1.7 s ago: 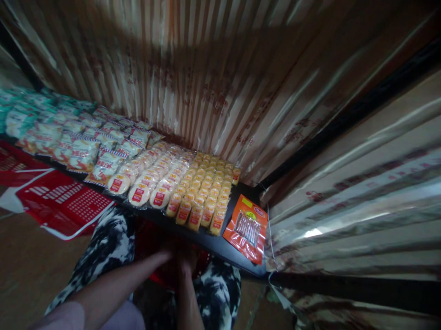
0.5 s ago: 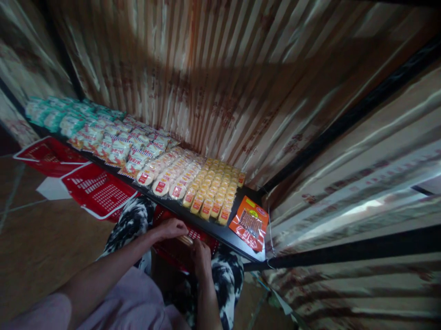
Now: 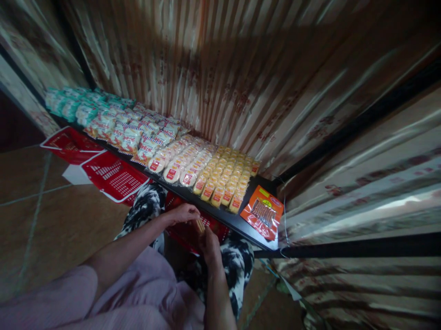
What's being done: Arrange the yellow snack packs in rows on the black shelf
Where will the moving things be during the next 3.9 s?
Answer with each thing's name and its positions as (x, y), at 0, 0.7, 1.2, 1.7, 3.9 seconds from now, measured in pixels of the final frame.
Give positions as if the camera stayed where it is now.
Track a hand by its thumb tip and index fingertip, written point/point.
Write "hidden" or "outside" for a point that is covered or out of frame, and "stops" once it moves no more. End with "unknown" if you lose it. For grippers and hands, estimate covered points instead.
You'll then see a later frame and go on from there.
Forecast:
yellow snack pack with red label: (200, 226) (198, 231) (205, 228) (211, 227) (260, 201)
left hand: (201, 217)/(200, 217) (206, 216)/(198, 222) (206, 219)/(202, 224) (213, 224)/(207, 226) (267, 215)/(269, 208)
right hand: (207, 224)/(200, 232) (205, 229)/(204, 221) (211, 232)/(206, 228) (211, 235)/(210, 231) (261, 208)/(260, 205)

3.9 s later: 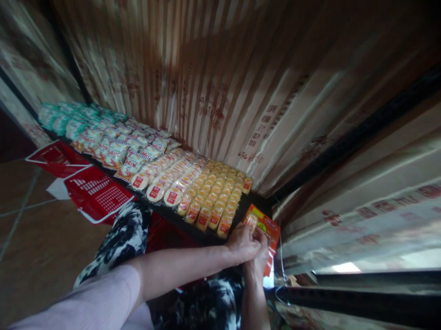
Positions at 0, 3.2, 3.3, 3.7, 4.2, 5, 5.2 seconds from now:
yellow snack pack with red label: (251, 225) hidden (250, 190) stops

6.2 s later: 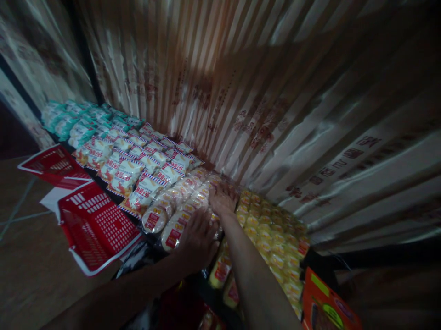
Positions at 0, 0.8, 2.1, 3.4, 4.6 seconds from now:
right hand: (213, 189)/(219, 184) (209, 187)/(216, 182) (311, 296)/(306, 269) (280, 295)/(298, 275) (286, 295)/(298, 279)

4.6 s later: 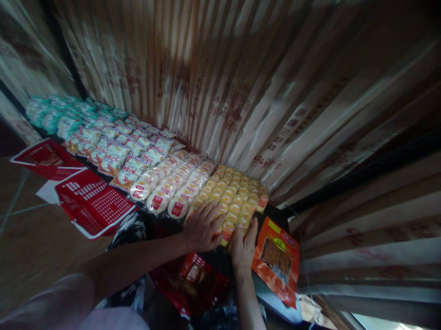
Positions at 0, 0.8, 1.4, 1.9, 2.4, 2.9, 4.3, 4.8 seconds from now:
left hand: (224, 238)/(226, 217) (237, 201)/(238, 188) (247, 187)/(244, 178) (250, 187)/(247, 184) (246, 186)/(243, 183) (243, 185)/(241, 182) (245, 184)/(244, 180) (245, 184)/(245, 180)
right hand: (241, 226)/(255, 220) (264, 208)/(263, 200) (263, 207)/(260, 199) (264, 207)/(258, 199) (261, 204)/(255, 197) (259, 202)/(253, 195) unknown

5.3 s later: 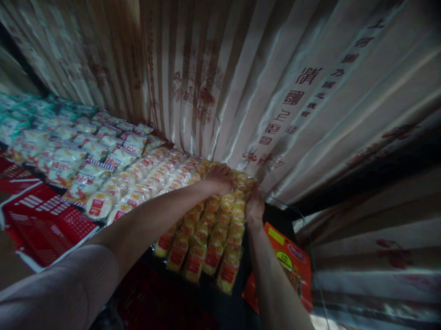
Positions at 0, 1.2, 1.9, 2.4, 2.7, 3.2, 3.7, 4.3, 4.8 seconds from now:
left hand: (234, 183)/(234, 178) (231, 181)/(230, 177) (231, 181)/(230, 175) (231, 181)/(231, 175) (234, 179)/(232, 176) (229, 186)/(226, 174) (201, 257)/(203, 224) (198, 258)/(200, 226) (212, 210)/(215, 190)

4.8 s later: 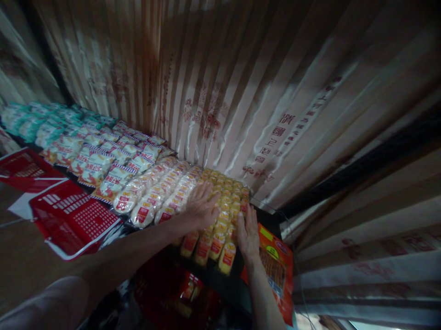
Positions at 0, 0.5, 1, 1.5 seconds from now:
left hand: (217, 208)/(219, 193) (225, 200)/(225, 188) stops
right hand: (240, 215)/(247, 204) (234, 208)/(234, 199) stops

